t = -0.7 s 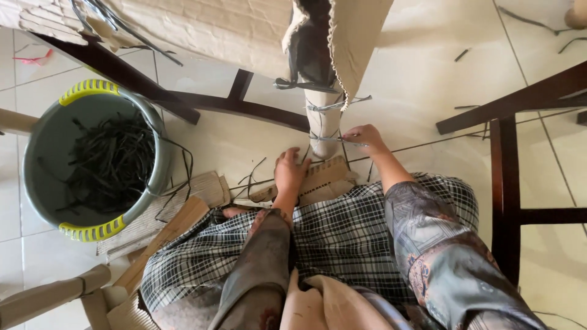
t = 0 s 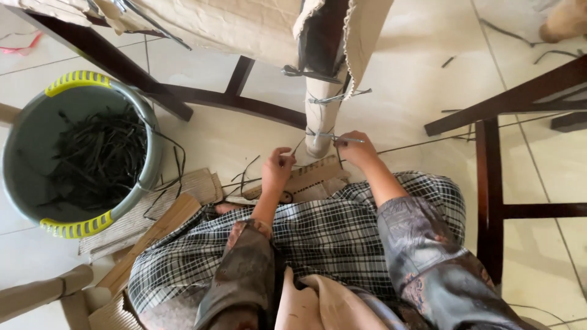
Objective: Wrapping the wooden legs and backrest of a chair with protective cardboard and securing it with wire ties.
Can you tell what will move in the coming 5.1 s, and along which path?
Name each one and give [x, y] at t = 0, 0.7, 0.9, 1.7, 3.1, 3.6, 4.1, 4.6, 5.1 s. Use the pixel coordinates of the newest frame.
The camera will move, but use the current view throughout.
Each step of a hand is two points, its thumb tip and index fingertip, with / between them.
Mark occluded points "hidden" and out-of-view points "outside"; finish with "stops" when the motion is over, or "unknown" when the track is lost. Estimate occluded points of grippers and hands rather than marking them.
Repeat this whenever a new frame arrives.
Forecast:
thin dark grey wire tie: [301, 144] [330, 162] [327, 165] [319, 154] [316, 161] [320, 151] [320, 151] [325, 156] [323, 156]
left hand: [292, 157]/[290, 152] [324, 160]/[335, 155] [327, 164]/[333, 161] [321, 156]/[321, 156] [306, 160]/[311, 163] [296, 152]/[299, 149] [319, 156]/[309, 147] [322, 154]/[315, 151] [324, 149]/[318, 154]
right hand: [336, 142]/[334, 142] [333, 171]/[335, 174] [329, 171]/[327, 163] [325, 162]/[327, 158] [326, 163]/[324, 164] [339, 146]/[337, 147] [338, 145]/[336, 145] [329, 162]/[330, 161] [315, 166]/[318, 162]

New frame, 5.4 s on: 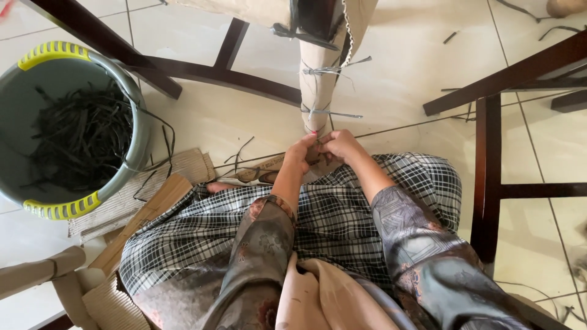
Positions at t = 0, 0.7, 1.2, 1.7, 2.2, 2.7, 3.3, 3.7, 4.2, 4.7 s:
left hand: [320, 130]/[310, 137] [318, 132]/[313, 133] [319, 133]/[310, 136] [316, 134]/[310, 136] [317, 139]/[315, 140] stops
right hand: [316, 150]/[320, 144] [319, 140]/[320, 136] [317, 139]/[318, 135] [318, 133]/[319, 133] [316, 134]/[318, 135] [317, 137]/[320, 138] [320, 138]/[321, 135] [320, 136]/[321, 134] [320, 134]/[320, 132] [320, 138]/[318, 136]

